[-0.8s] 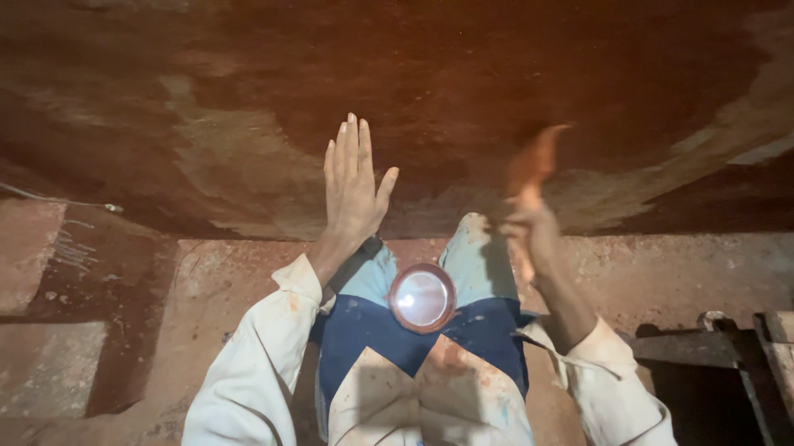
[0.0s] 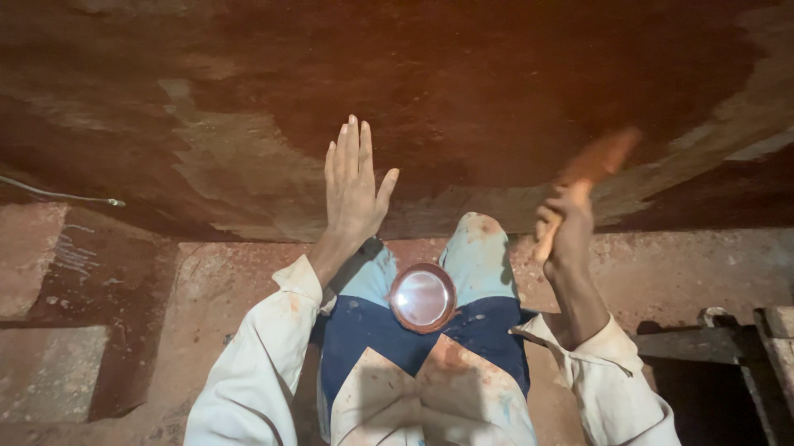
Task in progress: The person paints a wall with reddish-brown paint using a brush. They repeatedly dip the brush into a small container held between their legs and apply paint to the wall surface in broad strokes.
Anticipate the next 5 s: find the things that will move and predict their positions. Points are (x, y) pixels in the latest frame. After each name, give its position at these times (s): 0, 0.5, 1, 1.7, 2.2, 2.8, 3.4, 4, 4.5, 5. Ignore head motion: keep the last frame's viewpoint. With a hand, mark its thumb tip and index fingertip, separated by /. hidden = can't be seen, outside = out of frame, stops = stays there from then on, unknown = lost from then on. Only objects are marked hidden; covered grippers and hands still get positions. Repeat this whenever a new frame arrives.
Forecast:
wide orange paintbrush: (579, 183) (516, 183) (510, 191) (593, 192) (462, 225) (473, 165) (463, 202) (496, 192) (558, 184) (478, 191)
right hand: (557, 197)/(558, 184) (495, 221)/(505, 195) (493, 226)/(496, 201) (570, 200)/(566, 191) (456, 251)/(461, 233) (458, 221)/(491, 173) (460, 236)/(453, 223) (487, 225)/(482, 217) (537, 210)/(533, 194) (473, 231)/(469, 215)

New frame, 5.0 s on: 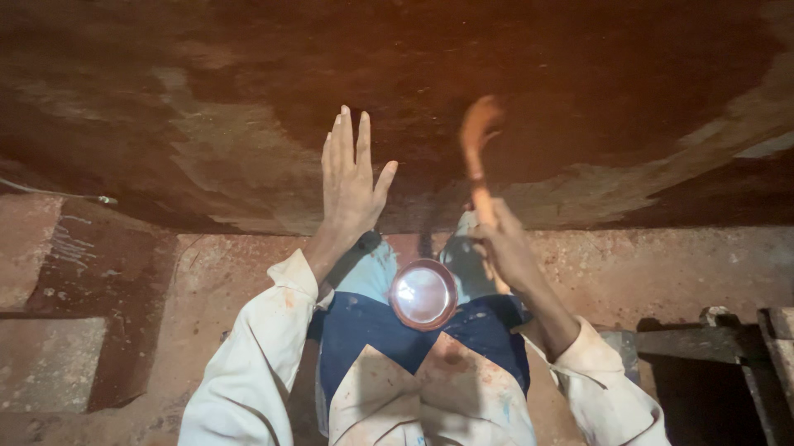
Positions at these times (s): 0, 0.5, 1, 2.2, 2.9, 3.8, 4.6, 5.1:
wide orange paintbrush: (479, 186) (553, 181) (476, 193) (553, 182) (462, 184) (463, 192) (484, 193) (508, 189)
left hand: (393, 163)/(361, 113) (392, 162)/(361, 112) (392, 163)/(360, 114) (391, 159)/(353, 110) (389, 159)/(352, 113) (389, 160)/(352, 115) (388, 158)/(352, 113) (406, 171)/(389, 138)
right hand: (473, 227)/(469, 211) (534, 208)/(529, 190) (473, 237)/(465, 212) (530, 208)/(525, 187) (473, 228)/(457, 209) (472, 232)/(457, 210) (476, 226)/(467, 208) (497, 228)/(488, 208)

